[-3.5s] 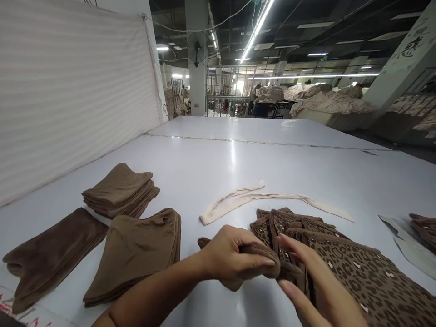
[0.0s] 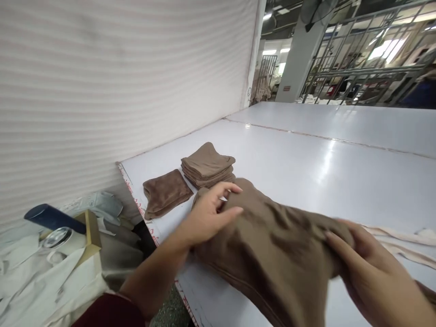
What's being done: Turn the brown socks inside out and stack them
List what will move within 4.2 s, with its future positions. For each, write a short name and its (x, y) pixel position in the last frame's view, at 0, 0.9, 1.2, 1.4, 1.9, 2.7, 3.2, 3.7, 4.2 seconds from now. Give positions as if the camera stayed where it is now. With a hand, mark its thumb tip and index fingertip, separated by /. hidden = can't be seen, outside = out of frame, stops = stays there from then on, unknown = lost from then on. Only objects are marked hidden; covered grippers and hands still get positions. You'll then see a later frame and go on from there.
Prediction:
plain brown sock: (276, 245) (220, 212) (221, 222) (236, 229) stops
left hand: (243, 210)/(243, 195) (219, 217)/(220, 197) (216, 221)/(217, 201) (220, 220)/(223, 196) unknown
right hand: (304, 217)/(301, 212) (216, 228)/(227, 204) (219, 240)/(236, 215) (274, 275)/(287, 246) unknown

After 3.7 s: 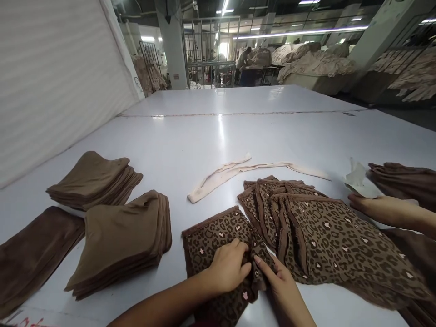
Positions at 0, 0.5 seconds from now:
leopard-print sock with brown lining: (218, 259) (226, 269)
left hand: (249, 265)/(250, 257) (259, 262)/(254, 269)
right hand: (256, 254)/(251, 248) (259, 259)/(253, 257)

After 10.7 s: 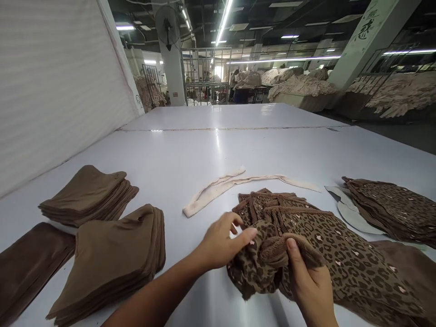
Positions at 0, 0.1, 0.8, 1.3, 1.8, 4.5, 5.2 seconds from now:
leopard-print sock with brown lining: (266, 259) (263, 267) (275, 256) (265, 245) (264, 252) hidden (234, 261)
left hand: (253, 234)/(249, 236) (262, 233)/(261, 233) (267, 268)/(258, 259) (237, 246)/(239, 253) (243, 244)/(240, 247) (221, 229)/(219, 232) (223, 224)/(225, 239)
right hand: (286, 242)/(279, 237) (277, 247)/(274, 241) (279, 230)/(286, 262) (268, 228)/(267, 231) (255, 240)/(256, 233) unknown

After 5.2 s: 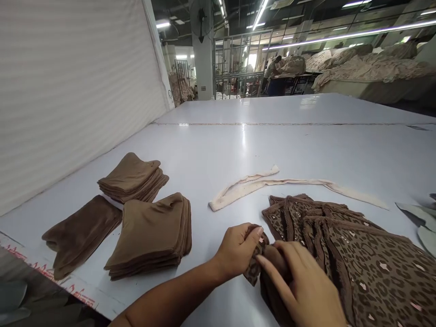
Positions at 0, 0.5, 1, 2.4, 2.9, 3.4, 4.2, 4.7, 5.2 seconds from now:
leopard-print sock with brown lining: (269, 268) (282, 280) (316, 298) (269, 303) (262, 282) (269, 286) (267, 293) (262, 288) (276, 258)
left hand: (258, 227)/(258, 243) (272, 249)/(268, 252) (260, 247)/(255, 260) (263, 282)/(262, 275) (264, 247)/(257, 254) (256, 235)/(248, 241) (255, 254)/(261, 255) (258, 257)/(257, 256) (292, 231)/(284, 228)
right hand: (271, 259)/(280, 256) (298, 265)/(290, 269) unknown

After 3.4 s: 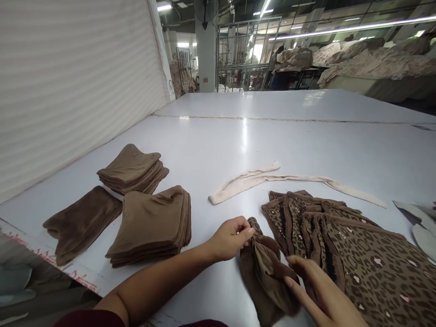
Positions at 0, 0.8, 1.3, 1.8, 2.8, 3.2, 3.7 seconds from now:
leopard-print sock with brown lining: (267, 277) (264, 283) (260, 278) (276, 251) (287, 262) (267, 250) (246, 252)
left hand: (256, 228)/(248, 234) (254, 247)/(261, 248) (258, 249)/(256, 248) (295, 225)/(286, 222) (315, 219)/(311, 220) (334, 237)/(300, 225) (316, 225)/(294, 221)
right hand: (291, 280)/(286, 261) (275, 269)/(266, 258) (282, 261)/(276, 241) (295, 228)/(287, 221) (407, 286)/(352, 276) (299, 288)/(308, 297) (257, 272)/(277, 290)

